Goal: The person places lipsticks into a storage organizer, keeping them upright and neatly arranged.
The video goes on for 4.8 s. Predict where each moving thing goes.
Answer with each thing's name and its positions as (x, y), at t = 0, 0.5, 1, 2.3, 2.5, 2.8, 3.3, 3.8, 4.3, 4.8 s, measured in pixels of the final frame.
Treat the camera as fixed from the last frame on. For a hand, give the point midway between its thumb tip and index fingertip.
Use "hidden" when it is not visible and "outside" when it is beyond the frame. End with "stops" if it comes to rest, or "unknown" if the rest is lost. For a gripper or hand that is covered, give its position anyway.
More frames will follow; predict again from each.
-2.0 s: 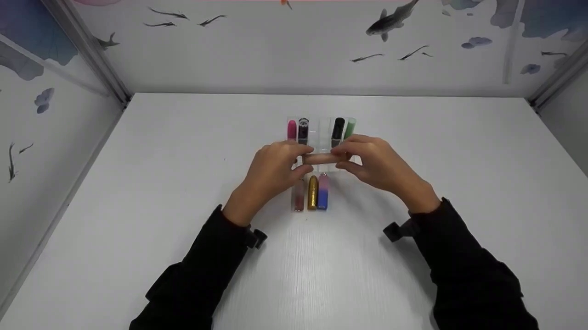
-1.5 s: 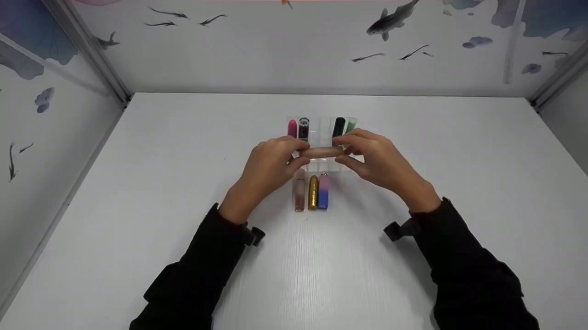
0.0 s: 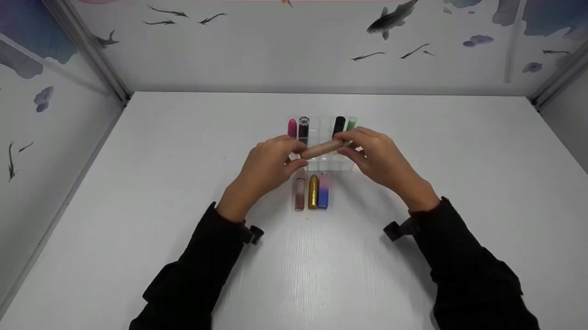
tan lipstick tube: (322, 148) (321, 152) (321, 154) (331, 160) (332, 159) (333, 163) (333, 163) (334, 163) (332, 163) (337, 159)
left hand: (311, 160) (311, 164) (313, 167) (332, 182) (334, 182) (335, 187) (336, 189) (337, 189) (334, 190) (325, 174)

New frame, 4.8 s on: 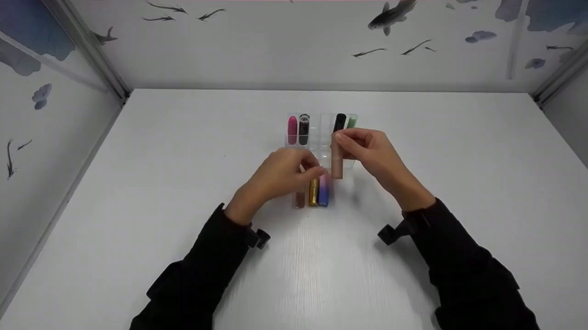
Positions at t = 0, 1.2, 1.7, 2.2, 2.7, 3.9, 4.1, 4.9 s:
tan lipstick tube: (337, 157) (337, 157) (336, 155) (343, 136) (331, 113) (327, 127) stops
left hand: (325, 172) (296, 159) stops
right hand: (338, 139) (338, 140) (338, 139) (348, 122) (335, 105) (332, 118) (331, 121) (341, 117)

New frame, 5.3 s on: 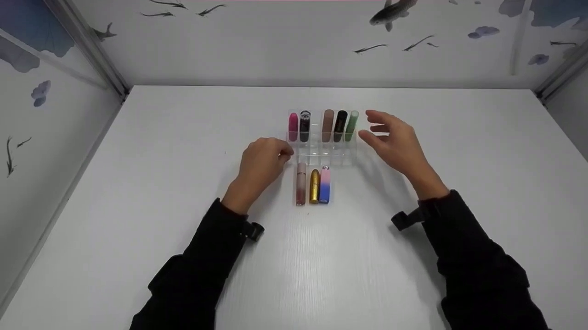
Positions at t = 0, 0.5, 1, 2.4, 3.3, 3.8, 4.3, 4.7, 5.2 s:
left hand: (296, 156) (297, 155) (297, 155) (296, 156) (310, 168) (305, 174) (302, 179) (302, 178) (309, 157)
right hand: (365, 125) (358, 148) (357, 152) (356, 159) stops

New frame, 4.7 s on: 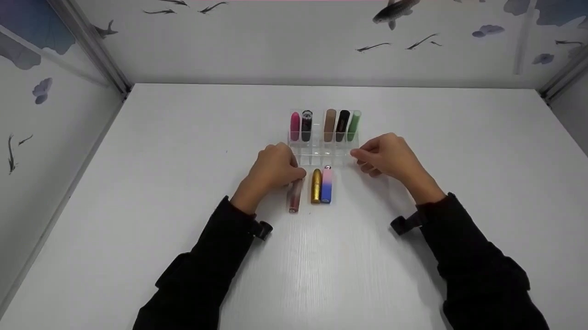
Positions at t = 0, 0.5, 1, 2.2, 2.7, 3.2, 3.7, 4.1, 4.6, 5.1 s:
pale pink gradient lip gloss tube: (296, 192) (303, 174) (321, 147) (321, 138) (321, 137) (319, 141) (318, 144) (317, 145) (316, 148) (316, 152)
left hand: (303, 177) (310, 156) (315, 134) (312, 129) (312, 129) (312, 131) (313, 131) (314, 131) (315, 132) (319, 134)
right hand: (358, 158) (358, 158) (357, 158) (339, 156) (337, 156) (335, 162) (333, 168) (330, 170) (327, 174) (324, 182)

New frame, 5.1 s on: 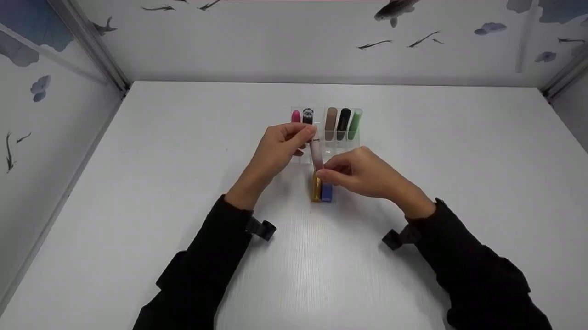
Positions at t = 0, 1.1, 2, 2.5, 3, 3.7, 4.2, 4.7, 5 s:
pale pink gradient lip gloss tube: (316, 150) (315, 154) (315, 153) (314, 154) (315, 155) (317, 141) (323, 110) (321, 114) (320, 120)
left hand: (320, 132) (322, 134) (322, 134) (322, 134) (322, 135) (323, 121) (329, 97) (330, 104) (327, 110)
right hand: (325, 180) (323, 185) (355, 145) (363, 151) (360, 158) stops

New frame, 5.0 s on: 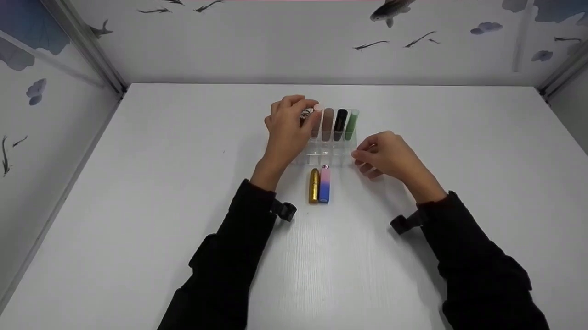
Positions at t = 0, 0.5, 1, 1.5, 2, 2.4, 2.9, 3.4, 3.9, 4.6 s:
left hand: (323, 111) (321, 112) (321, 113) (320, 107) (314, 111) (304, 133) (299, 146) (298, 151) stops

